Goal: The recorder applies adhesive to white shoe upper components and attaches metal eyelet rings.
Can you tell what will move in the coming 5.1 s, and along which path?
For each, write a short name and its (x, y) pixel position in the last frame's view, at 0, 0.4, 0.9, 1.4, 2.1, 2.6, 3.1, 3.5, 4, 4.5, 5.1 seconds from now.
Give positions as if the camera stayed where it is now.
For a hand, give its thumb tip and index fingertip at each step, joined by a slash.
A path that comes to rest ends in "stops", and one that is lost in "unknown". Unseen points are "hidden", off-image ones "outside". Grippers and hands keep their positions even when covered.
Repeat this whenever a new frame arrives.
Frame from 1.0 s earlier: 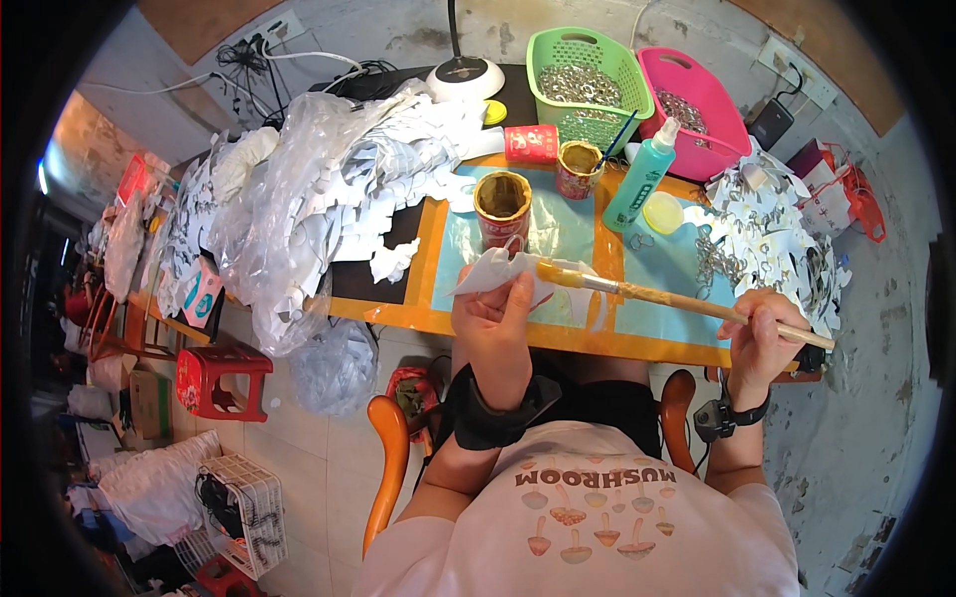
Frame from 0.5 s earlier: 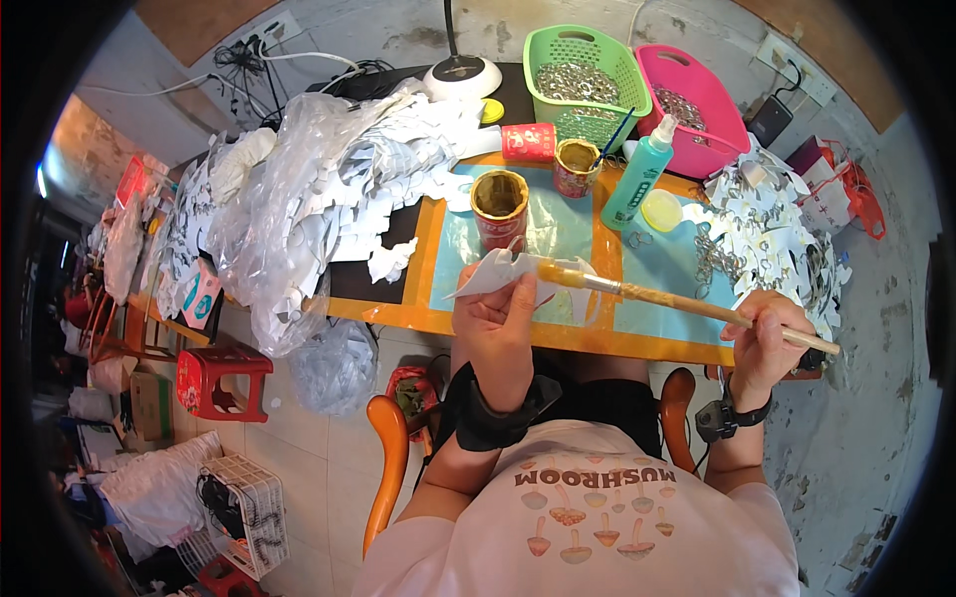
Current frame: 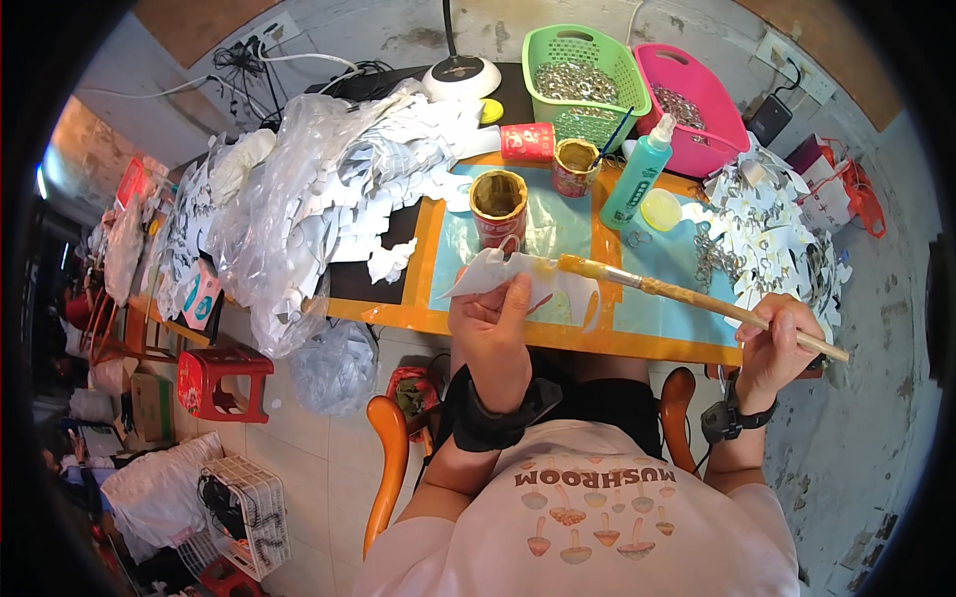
wooden-handled glue brush: (702, 303) (692, 305) (712, 261) (640, 190) (550, 153) (544, 136) (554, 152) stops
white shoe upper piece: (526, 273) (526, 273) (526, 273) (505, 274) (504, 284) (530, 291) (596, 300) (615, 301) (579, 293) (583, 296) (605, 303)
metal eyelet ring: hidden hidden hidden hidden hidden hidden hidden hidden hidden (675, 252) (625, 297)
left hand: (519, 279)/(503, 257) (519, 279)/(503, 256) (515, 279)/(499, 257) (501, 278)/(483, 257) (513, 290)/(483, 276) (527, 297)/(499, 279) (584, 305)/(560, 277) (597, 305)/(578, 273) (554, 290)/(537, 267) (565, 295)/(549, 272) (597, 307)/(571, 276)
right hand: (783, 317)/(766, 316) (782, 321)/(764, 318) (803, 306)/(781, 299) (668, 186)/(656, 184) (535, 149)/(547, 156) (550, 125)/(564, 108) (738, 286)/(742, 280) (700, 286)/(702, 273) (659, 250)/(653, 240) (661, 248)/(657, 239) (641, 307)/(637, 295)

